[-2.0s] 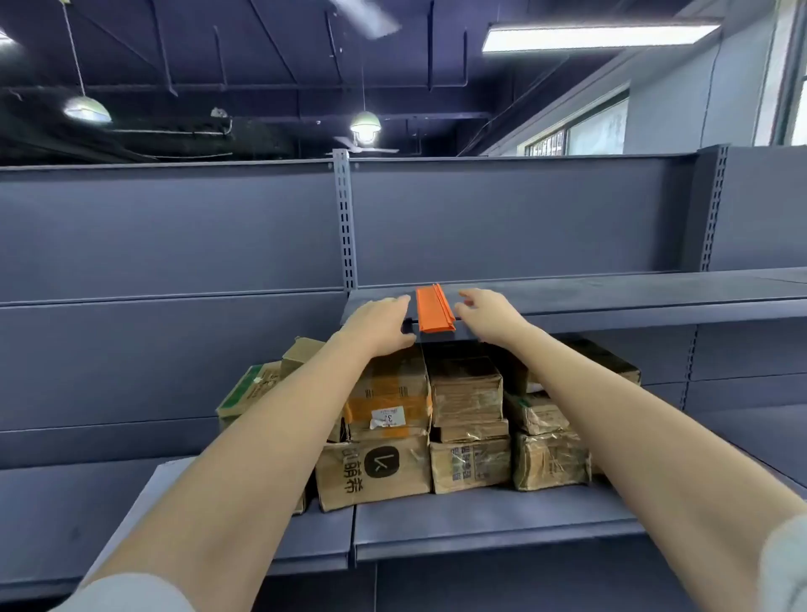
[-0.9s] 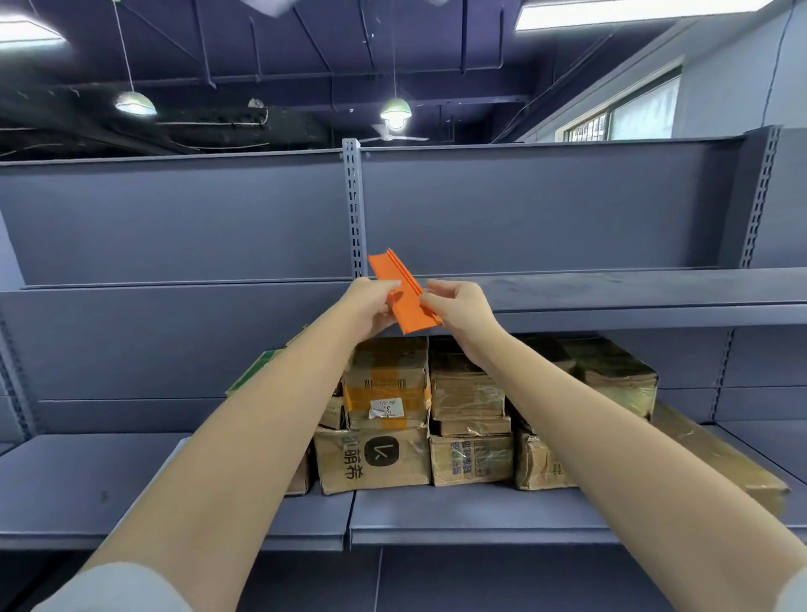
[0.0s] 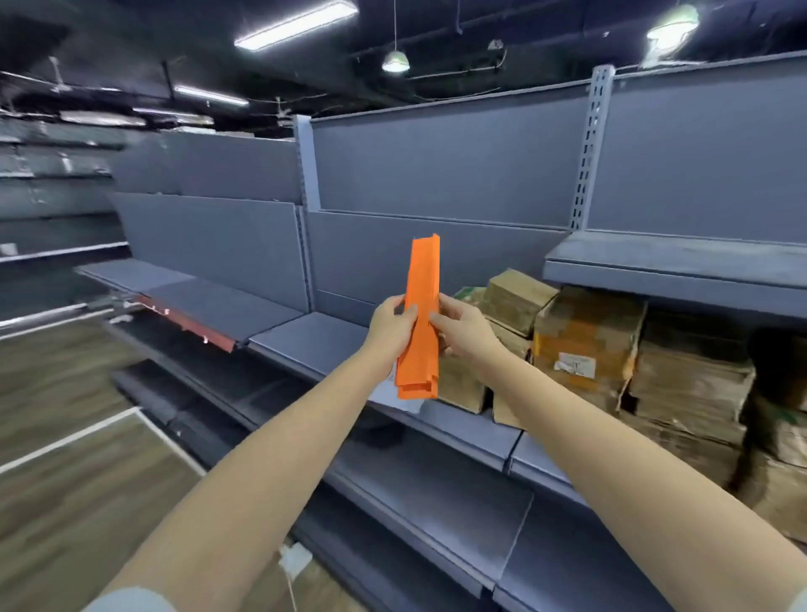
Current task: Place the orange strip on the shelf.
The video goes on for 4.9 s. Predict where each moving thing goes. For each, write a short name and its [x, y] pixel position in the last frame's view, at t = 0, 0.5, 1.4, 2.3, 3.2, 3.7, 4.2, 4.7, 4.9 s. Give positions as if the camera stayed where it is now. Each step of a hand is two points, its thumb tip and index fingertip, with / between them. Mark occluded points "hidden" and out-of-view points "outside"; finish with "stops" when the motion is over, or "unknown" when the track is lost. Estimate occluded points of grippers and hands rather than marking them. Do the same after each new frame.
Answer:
orange plastic strip: [420, 317] [314, 349] [146, 325] [86, 286] [52, 263] [78, 249] [113, 253] [109, 257] [106, 256]
left hand: [414, 301]/[411, 294] [304, 331]/[301, 325] [138, 315]/[140, 310] [77, 276]/[74, 276] [48, 257]/[53, 254] [77, 242]/[81, 241] [112, 248]/[117, 246] [109, 255]/[115, 252] [105, 256]/[114, 251]
right hand: [430, 311]/[416, 297] [319, 342]/[309, 326] [150, 316]/[136, 308] [87, 277]/[85, 272] [51, 253]/[50, 253] [80, 245]/[83, 242] [116, 250]/[115, 251] [112, 255]/[114, 255] [109, 254]/[109, 252]

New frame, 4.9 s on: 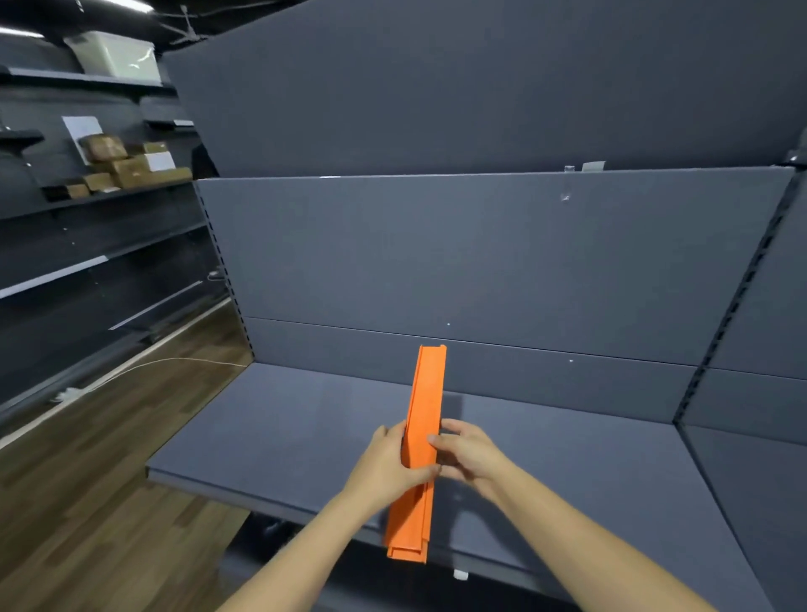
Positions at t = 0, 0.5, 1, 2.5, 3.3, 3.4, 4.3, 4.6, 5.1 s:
orange plastic strip: [420, 453] [413, 458] [428, 461] [452, 459] [607, 474] [658, 488] outside outside outside
orange plastic strip: hidden hidden [390, 448] [376, 446] [374, 433] stops
orange plastic strip: hidden hidden hidden hidden hidden hidden outside [776, 532] [765, 525]
left hand: [441, 462]/[427, 419] [419, 463]/[414, 437] [364, 444]/[364, 441] [375, 435]/[365, 437] [612, 492]/[608, 475] [662, 505]/[657, 493] outside outside/[802, 550] outside
right hand: [429, 440]/[418, 432] [419, 441]/[421, 429] [429, 449]/[431, 439] [455, 446]/[453, 437] [614, 457]/[597, 451] [662, 472]/[643, 458] outside outside outside

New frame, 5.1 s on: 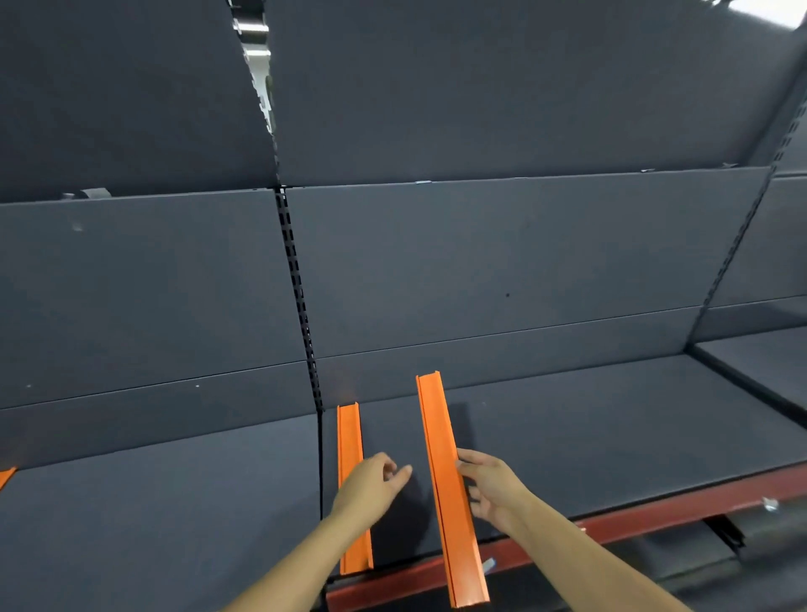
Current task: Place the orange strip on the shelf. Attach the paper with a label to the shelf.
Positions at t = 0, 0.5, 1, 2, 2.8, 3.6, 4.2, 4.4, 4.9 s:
orange plastic strip: [448, 487] [570, 479] outside [779, 382] [762, 387] [744, 389] [750, 357] stops
left hand: [411, 463]/[399, 469] [512, 479]/[506, 433] [663, 445]/[646, 406] [652, 425]/[625, 398] [632, 430]/[613, 412] [623, 440]/[602, 420] [627, 420]/[619, 414] [662, 407]/[676, 403] outside
right hand: [452, 463]/[441, 458] [522, 454]/[517, 439] [663, 422]/[644, 401] [659, 418]/[637, 397] [650, 426]/[623, 403] [637, 432]/[610, 403] [650, 411]/[629, 394] [701, 397]/[685, 380] outside

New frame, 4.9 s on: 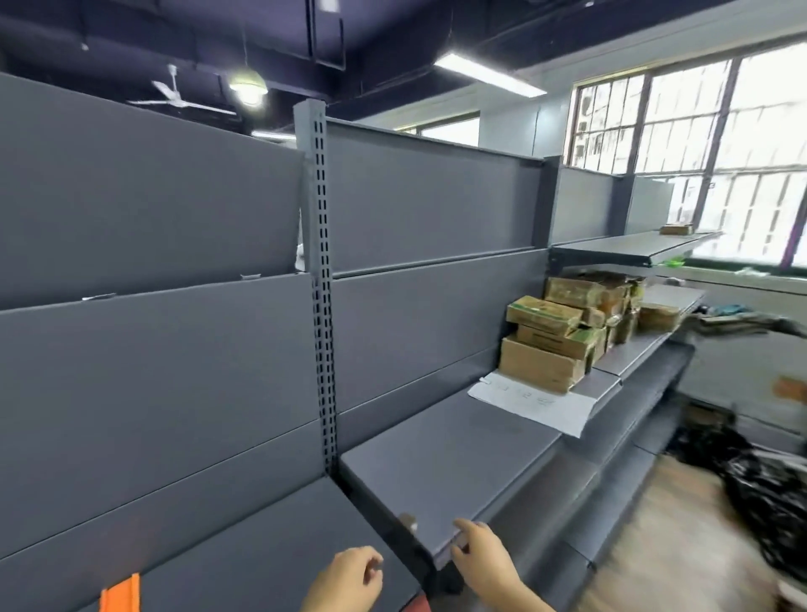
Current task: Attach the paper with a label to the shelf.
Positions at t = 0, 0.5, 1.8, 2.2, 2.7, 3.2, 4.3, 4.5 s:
white paper sheets with printed characters: [532, 403] [532, 403] [532, 403] [527, 392] [521, 404] [506, 406] [504, 416] [501, 414]
sheet of blue-bordered labels: hidden hidden hidden hidden hidden [525, 374] [536, 365] [536, 352]
left hand: [381, 555]/[391, 550] [564, 499]/[564, 496] [526, 394]/[522, 394] [523, 370]/[521, 390] [520, 390]/[526, 385] [508, 389]/[513, 384] [509, 401]/[512, 392] [507, 402]/[506, 392]
right hand: [453, 543]/[451, 517] [618, 496]/[606, 473] [588, 443]/[573, 431] [586, 410]/[565, 401] [554, 372]/[541, 379] [536, 387]/[530, 374] [532, 357]/[537, 363] [535, 340]/[533, 341]

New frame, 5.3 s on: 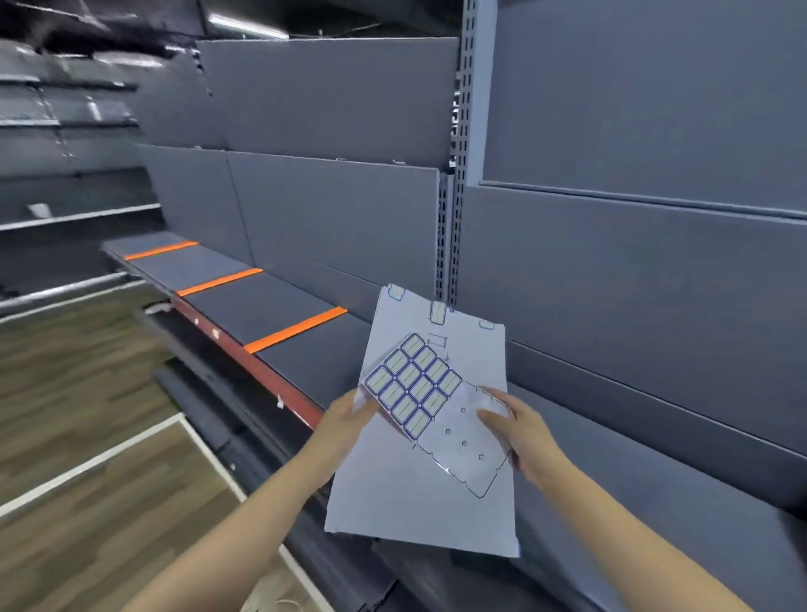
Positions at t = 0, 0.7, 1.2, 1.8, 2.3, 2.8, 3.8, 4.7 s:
white paper sheets with printed characters: [426, 429] [263, 411] [125, 345] [70, 327] [95, 275] [118, 251] [64, 229] [119, 200]
sheet of blue-bordered labels: [438, 413] [270, 399] [134, 338] [80, 321] [101, 274] [124, 249] [71, 227] [121, 203]
left hand: [385, 396]/[394, 391] [211, 403]/[225, 394] [76, 346]/[86, 339] [26, 326]/[36, 321] [60, 275]/[67, 273] [88, 247]/[93, 250] [38, 221]/[42, 220] [102, 188]/[105, 191]
right hand: [478, 414]/[477, 389] [310, 384]/[311, 383] [174, 329]/[176, 330] [118, 309]/[120, 308] [126, 267]/[128, 267] [148, 246]/[149, 249] [94, 223]/[94, 224] [139, 193]/[152, 182]

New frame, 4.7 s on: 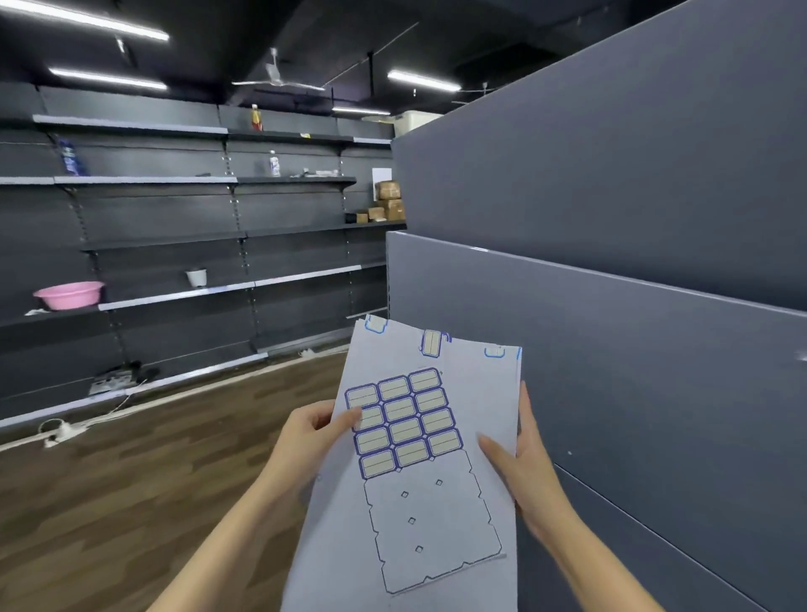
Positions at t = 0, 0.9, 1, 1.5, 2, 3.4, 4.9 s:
white paper sheets with printed characters: [416, 469] [438, 431] [427, 429] [442, 435] [447, 488] [459, 481] hidden
sheet of blue-bordered labels: [417, 474] [375, 391] [366, 381] [374, 431] [436, 381] [435, 397] hidden
left hand: [360, 410]/[371, 420] [357, 326]/[363, 331] [349, 319]/[357, 321] [381, 348]/[386, 351] [418, 314]/[413, 287] [449, 342]/[470, 349] unknown
right hand: [475, 437]/[500, 380] [486, 405]/[459, 391] [476, 404]/[450, 389] [446, 393]/[421, 380] [465, 384]/[456, 373] [461, 394]/[463, 362] unknown

